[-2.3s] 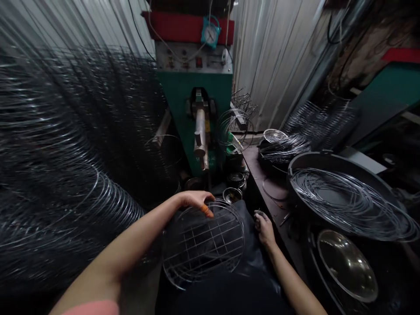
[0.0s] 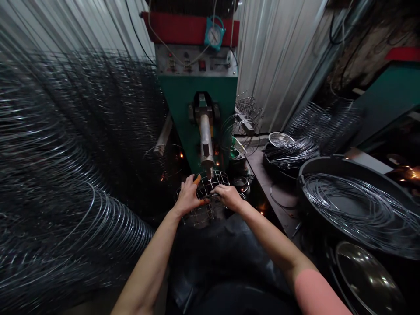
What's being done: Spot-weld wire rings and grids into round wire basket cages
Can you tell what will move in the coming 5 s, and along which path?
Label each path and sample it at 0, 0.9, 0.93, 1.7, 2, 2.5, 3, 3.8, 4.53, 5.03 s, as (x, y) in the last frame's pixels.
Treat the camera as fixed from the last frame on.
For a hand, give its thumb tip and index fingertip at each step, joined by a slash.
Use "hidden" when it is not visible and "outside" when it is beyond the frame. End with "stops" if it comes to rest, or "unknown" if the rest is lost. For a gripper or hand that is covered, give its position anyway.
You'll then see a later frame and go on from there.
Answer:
round wire basket cage: (206, 194) (204, 190) (204, 190) (204, 188) (202, 194) (216, 211) (215, 205) (211, 194) (208, 186) (202, 185)
small bent metal wire piece: (214, 190) (235, 187) (236, 192) (261, 217) (253, 223) (221, 214) (218, 208) (215, 189) (245, 212) (255, 218)
left hand: (207, 200)/(201, 176) (205, 187)/(198, 167) (205, 187)/(198, 167) (194, 202)/(178, 178) (195, 207)/(180, 188) (214, 222)/(207, 195) (211, 214)/(205, 189) (208, 197)/(201, 176) (206, 183)/(197, 167) (196, 202)/(174, 179)
right hand: (213, 195)/(210, 193) (231, 190)/(230, 186) (235, 194)/(232, 190) (256, 221)/(255, 218) (252, 232)/(246, 227) (220, 225)/(216, 215) (220, 213)/(213, 211) (215, 193)/(210, 193) (245, 211)/(243, 210) (251, 216)/(250, 213)

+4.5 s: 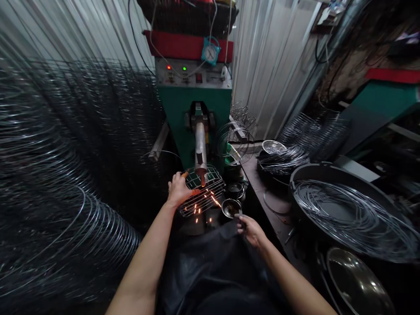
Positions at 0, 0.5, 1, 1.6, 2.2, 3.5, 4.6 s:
round wire basket cage: (201, 191) (196, 190) (202, 208) (209, 212) (207, 212) (205, 204) (204, 191)
small bent metal wire piece: (238, 218) (248, 224) (257, 230) (238, 231) (212, 213) (211, 200) (246, 224)
left hand: (199, 188)/(191, 173) (189, 207)/(168, 184) (193, 222)/(177, 201) (204, 228)/(191, 201) (204, 224)/(197, 196) (202, 210)/(195, 186) (199, 194)/(190, 174)
right hand: (238, 216)/(236, 215) (244, 222)/(243, 218) (255, 223)/(253, 221) (240, 242)/(231, 237) (213, 223)/(206, 216) (210, 206)/(205, 204) (243, 219)/(242, 217)

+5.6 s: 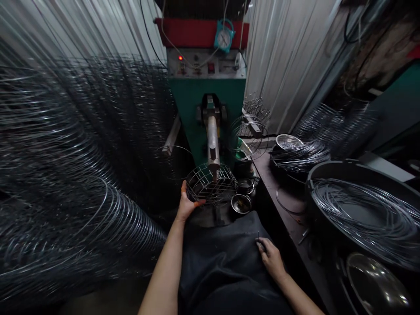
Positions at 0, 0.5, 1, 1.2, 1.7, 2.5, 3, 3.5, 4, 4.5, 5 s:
round wire basket cage: (211, 185) (215, 199) (217, 200) (212, 203) (214, 209) (216, 208) (216, 207) (214, 201) (214, 194) (214, 187) (212, 186)
small bent metal wire piece: (259, 241) (257, 240) (259, 241) (252, 240) (221, 208) (220, 208) (220, 208) (219, 196) (217, 188) (245, 217) (252, 225)
left hand: (205, 199)/(185, 180) (205, 213)/(190, 195) (207, 211)/(193, 194) (205, 217)/(191, 196) (214, 221)/(209, 191) (215, 217)/(209, 190) (215, 214)/(209, 188) (214, 203)/(208, 180) (214, 194)/(207, 173) (213, 187)/(206, 168) (209, 193)/(196, 168)
right hand: (259, 243)/(255, 240) (256, 243)/(253, 240) (256, 242)/(253, 237) (249, 245)/(244, 242) (219, 213)/(216, 211) (223, 218)/(214, 207) (223, 213)/(215, 210) (220, 201)/(214, 198) (219, 192)/(214, 189) (241, 214)/(240, 214) (250, 229)/(248, 228)

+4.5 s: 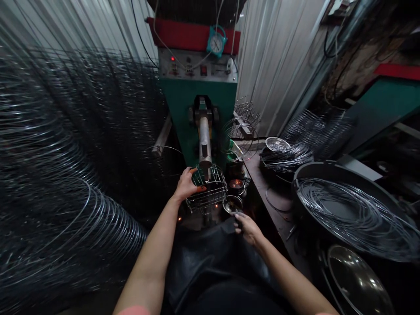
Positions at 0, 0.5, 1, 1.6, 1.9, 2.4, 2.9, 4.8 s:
round wire basket cage: (205, 188) (204, 188) (204, 186) (204, 212) (206, 212) (205, 207) (204, 202) (207, 211)
small bent metal wire piece: (236, 217) (243, 225) (243, 234) (212, 223) (211, 213) (212, 208) (210, 197) (238, 237)
left hand: (205, 188)/(198, 169) (201, 194)/(188, 169) (196, 194)/(182, 177) (202, 222)/(193, 196) (207, 223)/(201, 195) (206, 214)/(200, 190) unknown
right hand: (232, 214)/(232, 215) (241, 229)/(239, 227) (243, 237)/(239, 237) (213, 228)/(205, 229) (210, 215)/(206, 212) (210, 213)/(207, 212) (207, 201)/(207, 200) (234, 246)/(229, 241)

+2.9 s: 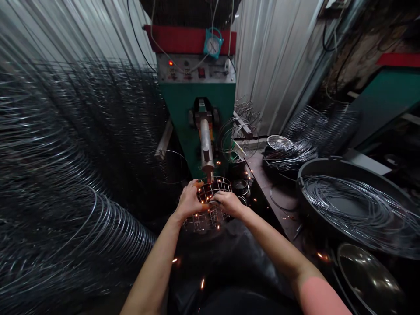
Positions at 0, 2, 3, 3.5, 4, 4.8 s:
round wire basket cage: (208, 204) (211, 213) (215, 207) (211, 201) (209, 195) (210, 188)
small bent metal wire piece: (214, 199) (244, 238) (218, 210) (215, 198) (213, 188) (256, 216)
right hand: (211, 203)/(211, 202) (240, 247)/(235, 242) (219, 214)/(215, 212) (214, 203)/(212, 201) (213, 193)/(211, 192) (255, 214)/(252, 210)

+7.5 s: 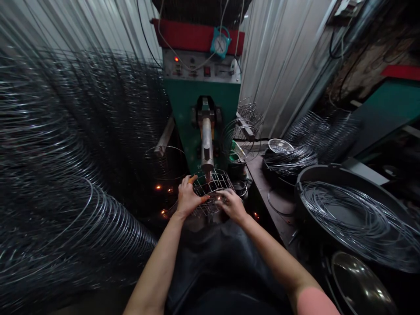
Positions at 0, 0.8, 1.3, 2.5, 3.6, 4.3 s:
round wire basket cage: (210, 192) (208, 188) (205, 186) (207, 210) (208, 202) (205, 195)
small bent metal wire piece: (219, 197) (242, 233) (246, 234) (213, 206) (211, 200) (209, 190)
left hand: (207, 195)/(197, 176) (204, 187)/(196, 171) (200, 202)/(178, 178) (207, 219)/(201, 192) (206, 206)/(200, 183) (207, 195)/(199, 177)
right hand: (214, 202)/(214, 193) (241, 236)/(238, 234) (247, 239)/(241, 232) (211, 209)/(208, 208) (210, 204)/(207, 202) (209, 198)/(207, 192)

